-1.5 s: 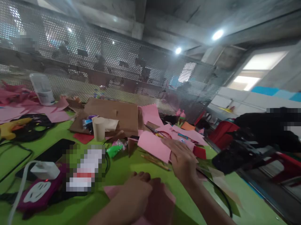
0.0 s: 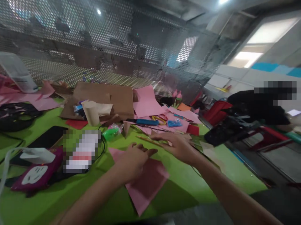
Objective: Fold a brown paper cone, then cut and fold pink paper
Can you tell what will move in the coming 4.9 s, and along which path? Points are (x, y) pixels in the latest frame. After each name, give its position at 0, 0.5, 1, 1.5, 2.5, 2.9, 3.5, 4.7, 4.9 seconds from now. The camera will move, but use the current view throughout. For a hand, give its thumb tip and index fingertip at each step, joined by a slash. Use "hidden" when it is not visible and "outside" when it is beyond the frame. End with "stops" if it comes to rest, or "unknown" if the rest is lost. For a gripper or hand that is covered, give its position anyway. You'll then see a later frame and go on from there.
large folded pink paper sheet: (147, 181) (146, 180) (141, 188) (139, 182) (138, 169) (138, 169) (138, 168) (138, 162) (146, 169)
left hand: (142, 161)/(157, 151) (138, 169)/(145, 168) outside/(138, 185) (124, 210)/(131, 188) (123, 180)/(123, 187) (125, 180)/(126, 172) (148, 211)/(153, 184) unknown
right hand: (163, 141)/(150, 135) (176, 185)/(156, 174) (167, 208)/(155, 187) (173, 188)/(157, 182) (160, 173)/(157, 163) (161, 173)/(157, 159) (165, 174)/(161, 160) (160, 174)/(153, 165) (156, 131)/(151, 125)

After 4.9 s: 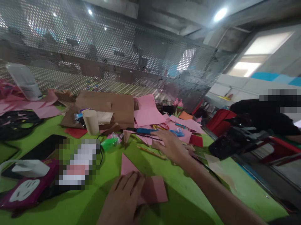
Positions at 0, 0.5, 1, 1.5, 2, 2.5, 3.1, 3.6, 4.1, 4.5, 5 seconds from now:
large folded pink paper sheet: (146, 186) (140, 189) (141, 194) (140, 186) (146, 192) (134, 182) (134, 181) (133, 180) (132, 180) (144, 196) (144, 195)
blue utility knife: (146, 131) (147, 132) (180, 163) (193, 212) (194, 218) (194, 219) outside outside outside outside outside
left hand: (142, 199)/(145, 177) (130, 203)/(144, 205) (137, 213)/(144, 212) (143, 200)/(143, 203) (141, 189)/(143, 180) outside/(161, 198) outside/(163, 198) outside/(162, 198) outside/(162, 197) (138, 206)/(148, 188) (141, 210)/(147, 186)
right hand: (156, 142)/(151, 135) (153, 132)/(149, 129) (187, 164)/(179, 155) (196, 218)/(184, 197) (198, 222)/(184, 204) (198, 224)/(183, 203) outside/(186, 210) outside/(183, 215) outside/(175, 215) outside/(174, 214) outside/(168, 217)

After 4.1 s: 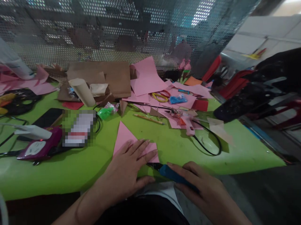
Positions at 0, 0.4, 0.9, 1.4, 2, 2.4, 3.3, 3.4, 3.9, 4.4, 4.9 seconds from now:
large folded pink paper sheet: (129, 140) (140, 151) (140, 151) (141, 146) (142, 146) (142, 146) (139, 146) stops
blue utility knife: (174, 176) (174, 175) (167, 176) (179, 175) (186, 167) (168, 172) (165, 174) (164, 174) (151, 173) (151, 173) (147, 176)
left hand: (155, 180)/(157, 152) (135, 159)/(144, 146) (137, 161)/(144, 144) (136, 156)/(140, 140) (133, 155)/(138, 139) (133, 153)/(142, 140) (132, 150)/(140, 139) (132, 150)/(140, 139) (130, 148)/(140, 139) (127, 148)/(139, 138) (127, 148)/(139, 139)
right hand: (179, 181)/(168, 165) (179, 181)/(168, 164) (172, 183)/(162, 166) (182, 181)/(173, 163) (188, 172)/(182, 156) (174, 178)/(166, 162) (168, 178)/(159, 162) (167, 178)/(158, 162) (158, 179)/(149, 162) (155, 179)/(146, 161) (152, 182)/(143, 166)

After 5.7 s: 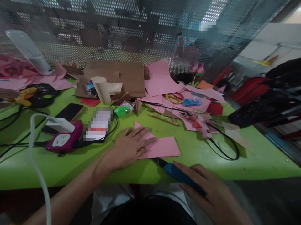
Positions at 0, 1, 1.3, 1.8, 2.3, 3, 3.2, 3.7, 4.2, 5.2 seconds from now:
large folded pink paper sheet: hidden (155, 146) (155, 147) (156, 145) (150, 140) (145, 138) (149, 132) (154, 128) (159, 133) (156, 151)
pink paper strip: hidden hidden hidden hidden (157, 149) (160, 116) (168, 97) (164, 109) stops
blue utility knife: (180, 175) (167, 174) (166, 176) (165, 185) (171, 108) (163, 99) stops
right hand: (182, 181)/(174, 165) (171, 180)/(161, 164) (170, 182)/(161, 165) (171, 192)/(160, 173) (174, 111)/(170, 101) (168, 101)/(166, 104) (182, 96)/(181, 90) (159, 119)/(165, 126) (167, 116)/(176, 125) (181, 160)/(166, 158)

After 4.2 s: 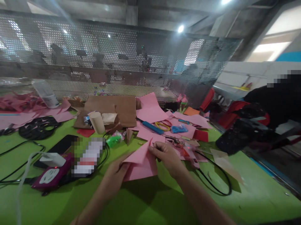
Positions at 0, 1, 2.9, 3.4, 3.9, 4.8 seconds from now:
large folded pink paper sheet: (142, 164) (140, 185) hidden (145, 177) (145, 175) (147, 175)
left hand: (131, 161)/(136, 155) (120, 186)/(130, 162) unknown
right hand: (148, 147)/(157, 155) (166, 195)/(149, 193) unknown

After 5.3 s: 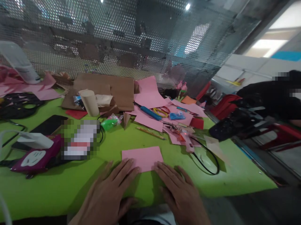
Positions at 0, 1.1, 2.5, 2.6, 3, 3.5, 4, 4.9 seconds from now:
large folded pink paper sheet: (142, 159) (131, 159) (141, 153) (139, 151) (133, 145) (132, 139) (131, 144) (131, 143)
yellow and red scissors: (160, 112) (160, 112) (160, 112) (160, 112) (160, 112) (171, 106) (187, 130) (173, 144)
left hand: (130, 193)/(140, 169) (113, 179)/(118, 167) (150, 137)/(144, 145) (150, 133)/(144, 141) (141, 128)/(141, 132) (139, 125)/(139, 130) (137, 127)/(137, 132) (137, 129)/(136, 135)
right hand: (163, 185)/(153, 167) (148, 187)/(133, 171) (163, 133)/(161, 141) (170, 123)/(165, 129) (161, 111)/(163, 108) (170, 105)/(170, 102) (182, 135)/(174, 126) (166, 148)/(160, 145)

